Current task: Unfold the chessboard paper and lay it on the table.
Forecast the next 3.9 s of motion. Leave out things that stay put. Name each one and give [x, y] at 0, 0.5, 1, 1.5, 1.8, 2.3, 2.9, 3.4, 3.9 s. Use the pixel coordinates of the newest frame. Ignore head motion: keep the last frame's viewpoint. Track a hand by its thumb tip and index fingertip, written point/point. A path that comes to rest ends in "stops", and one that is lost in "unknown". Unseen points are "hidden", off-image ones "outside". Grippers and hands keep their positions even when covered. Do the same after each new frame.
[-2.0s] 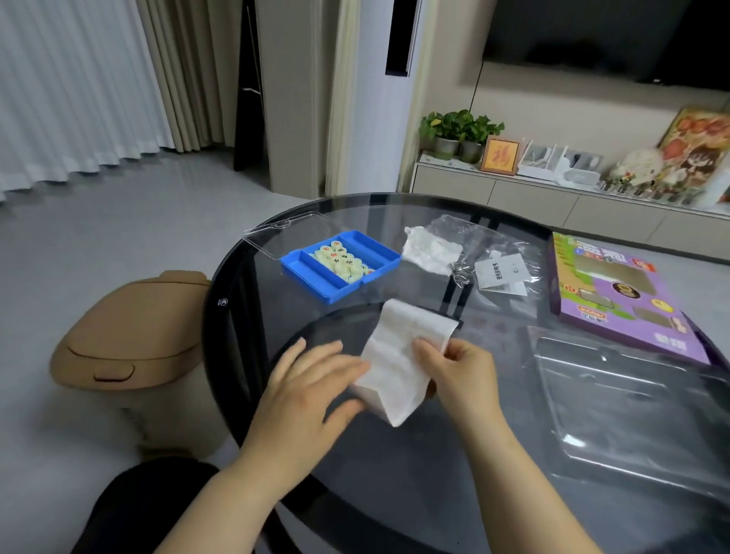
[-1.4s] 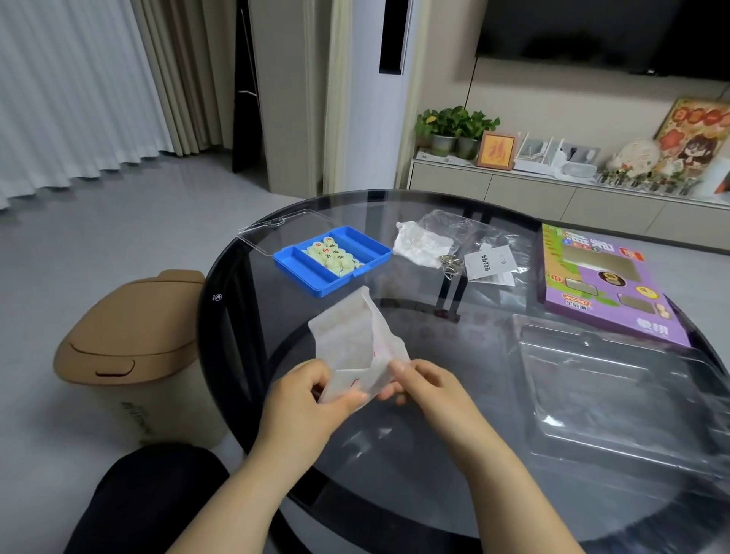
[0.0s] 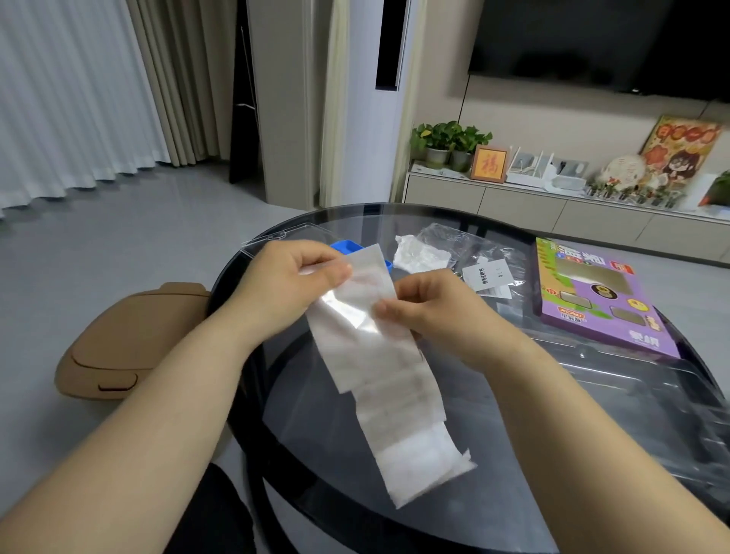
white chessboard sheet with red grid: [386, 371] [384, 396] [373, 378] [379, 382] [376, 389] [361, 378] [371, 410] [368, 403] [380, 375]
blue box with clear hinged lid: [349, 250] [349, 250] [349, 250] [349, 250] [349, 250] [349, 250] [349, 250] [349, 250] [321, 253]
left hand: [350, 262]/[357, 265] [390, 277]/[376, 271] [301, 265]/[319, 278] [340, 305]/[350, 301] [318, 286]/[328, 294] [266, 289]/[274, 301] [330, 356]/[325, 313] [296, 296]/[307, 267] [281, 270]/[282, 262]
right hand: [368, 304]/[380, 327] [368, 295]/[406, 320] [428, 278]/[425, 293] [416, 281]/[412, 292] [402, 286]/[407, 298] [485, 260]/[490, 298] [450, 312]/[450, 306] [369, 377]/[363, 334] [387, 349]/[387, 315]

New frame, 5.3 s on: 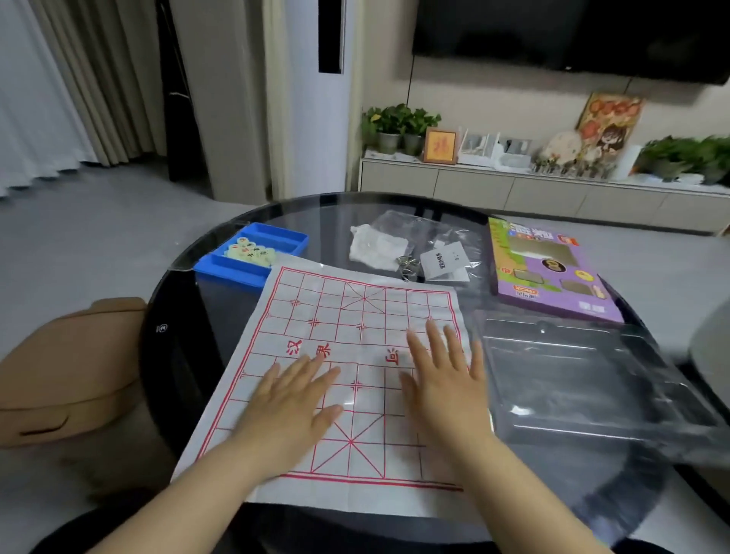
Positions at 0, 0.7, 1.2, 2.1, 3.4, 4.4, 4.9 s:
white chessboard sheet with red grid: [358, 355] [376, 370] [368, 368] [369, 368] [388, 363] stops
blue box with clear hinged lid: [252, 255] [252, 255] [252, 255] [252, 255] [196, 281] [173, 298] [177, 300]
left hand: [359, 399]/[342, 350] [360, 411]/[352, 364] [319, 329]/[332, 305] [328, 305]/[313, 278] [214, 306]/[207, 295] [104, 312]/[90, 312] [95, 306]/[73, 300]
right hand: [403, 379]/[410, 369] [370, 433]/[362, 373] [374, 346]/[371, 318] [358, 305]/[367, 277] [292, 303]/[298, 272] [197, 335]/[187, 332] [184, 298]/[168, 282]

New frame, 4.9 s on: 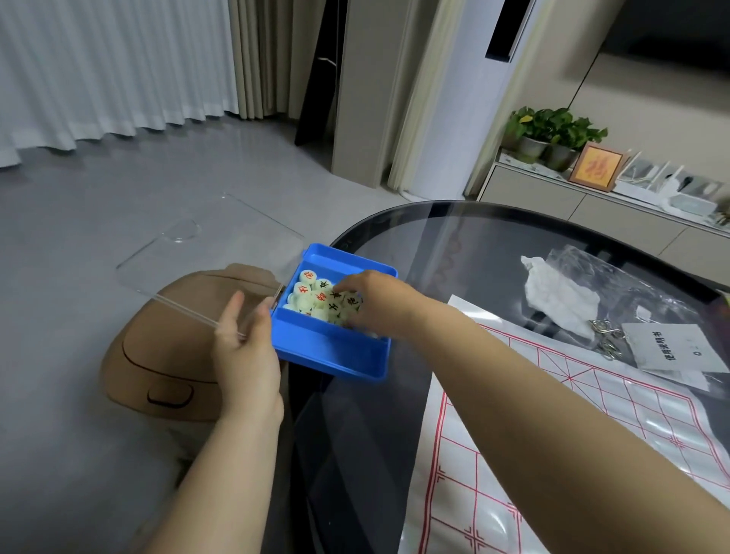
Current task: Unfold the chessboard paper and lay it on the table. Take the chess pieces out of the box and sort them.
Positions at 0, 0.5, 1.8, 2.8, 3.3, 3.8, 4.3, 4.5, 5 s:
blue box with clear hinged lid: [335, 311] [337, 313] [319, 307] [324, 315] [324, 315] [320, 308] stops
left hand: [260, 299]/[236, 282] [265, 300]/[239, 284] [246, 300]/[229, 277] [227, 301]/[223, 278] [227, 301]/[224, 278] [220, 300]/[214, 275] [221, 301]/[215, 275] [219, 301]/[213, 273] [226, 298]/[222, 277]
right hand: [344, 311]/[327, 283] [332, 308]/[330, 281] [341, 312]/[336, 289] [316, 306]/[295, 274] [327, 285]/[313, 279] [393, 335]/[379, 327] [345, 302]/[332, 287] [335, 314]/[321, 289] [335, 307]/[316, 290]

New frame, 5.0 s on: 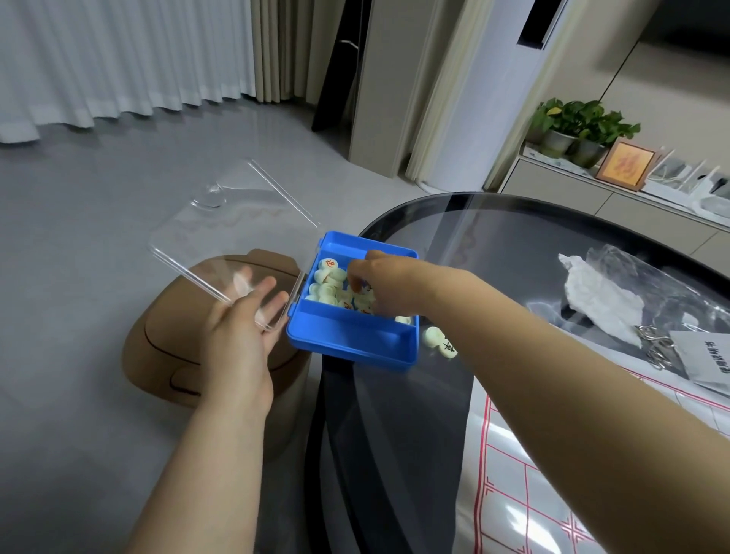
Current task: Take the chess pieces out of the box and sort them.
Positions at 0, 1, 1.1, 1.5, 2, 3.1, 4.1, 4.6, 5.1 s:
blue box with clear hinged lid: [356, 298] [358, 300] [361, 301] [361, 301] [362, 302] [373, 299] [391, 312] [381, 313] [360, 301]
round chess piece with red character: hidden hidden hidden hidden hidden hidden hidden [588, 402] [464, 342]
round chess piece with red character: hidden hidden hidden hidden hidden [469, 328] [521, 334] [521, 334] [508, 310]
left hand: [261, 285]/[258, 263] [262, 290]/[255, 259] [263, 290]/[255, 265] [264, 288]/[261, 260] [267, 283]/[261, 260] [274, 289]/[268, 259] [295, 302]/[284, 275] [279, 304]/[272, 270] [262, 293]/[255, 262]
right hand: [369, 300]/[349, 281] [435, 342]/[426, 319] [414, 307]/[409, 282] [320, 287]/[317, 269] [345, 278]/[329, 268] [480, 325]/[455, 299] [677, 533]/[658, 494] [574, 420]/[559, 412] [473, 312]/[473, 295]

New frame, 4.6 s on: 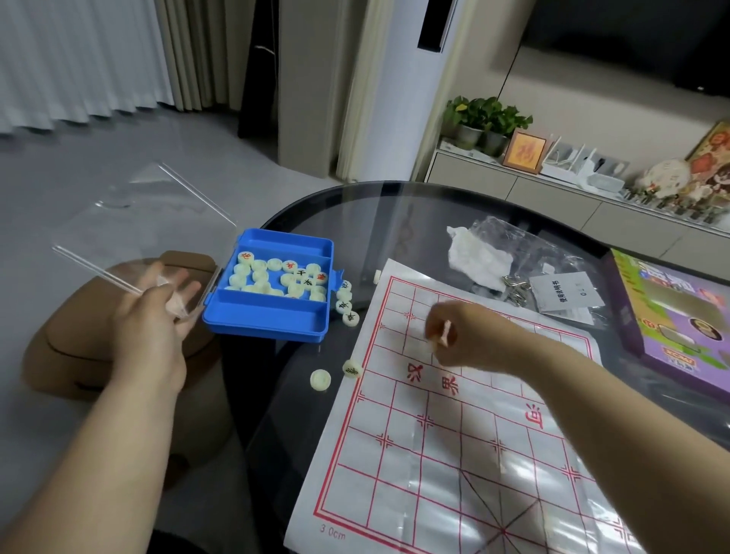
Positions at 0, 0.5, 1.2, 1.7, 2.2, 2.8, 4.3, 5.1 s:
blue box with clear hinged lid: [274, 284] [254, 277] [252, 277] [250, 278] stops
round chess piece with red character: [445, 332] [356, 303] stops
round chess piece with red character: [378, 276] [380, 268] [358, 272] [341, 274] [341, 274] [341, 274] hidden hidden
left hand: [168, 283]/[161, 255] [151, 276]/[145, 250] [145, 277]/[141, 249] [143, 278]/[138, 248] [142, 279]/[135, 250] [142, 278]/[137, 252] [151, 267]/[147, 246] [137, 280]/[138, 252]
right hand: [431, 346]/[417, 341] [358, 276]/[361, 263] [353, 272]/[337, 266] [332, 332]/[326, 313] [336, 303]/[323, 298] [321, 315]/[316, 309] [250, 269]/[243, 259] [316, 304]/[307, 283]

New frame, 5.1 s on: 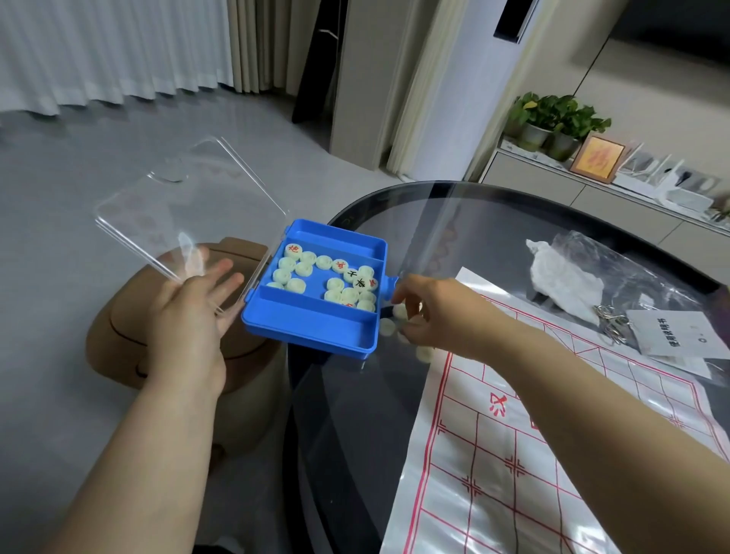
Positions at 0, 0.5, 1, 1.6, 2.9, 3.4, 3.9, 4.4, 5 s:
left hand: [210, 276]/[211, 244] [210, 275]/[212, 244] [216, 270]/[218, 242] [221, 267]/[221, 238] [222, 266]/[222, 238] [228, 268]/[227, 239] [226, 268]/[230, 240] [218, 272]/[221, 244] [223, 266]/[224, 240]
right hand: [392, 321]/[381, 294] [395, 283]/[395, 264] [330, 294]/[316, 266] [330, 292]/[303, 272] [323, 286]/[315, 274] [366, 271]/[342, 269] [330, 294]/[323, 285] [413, 314]/[407, 297] [348, 290]/[341, 276]

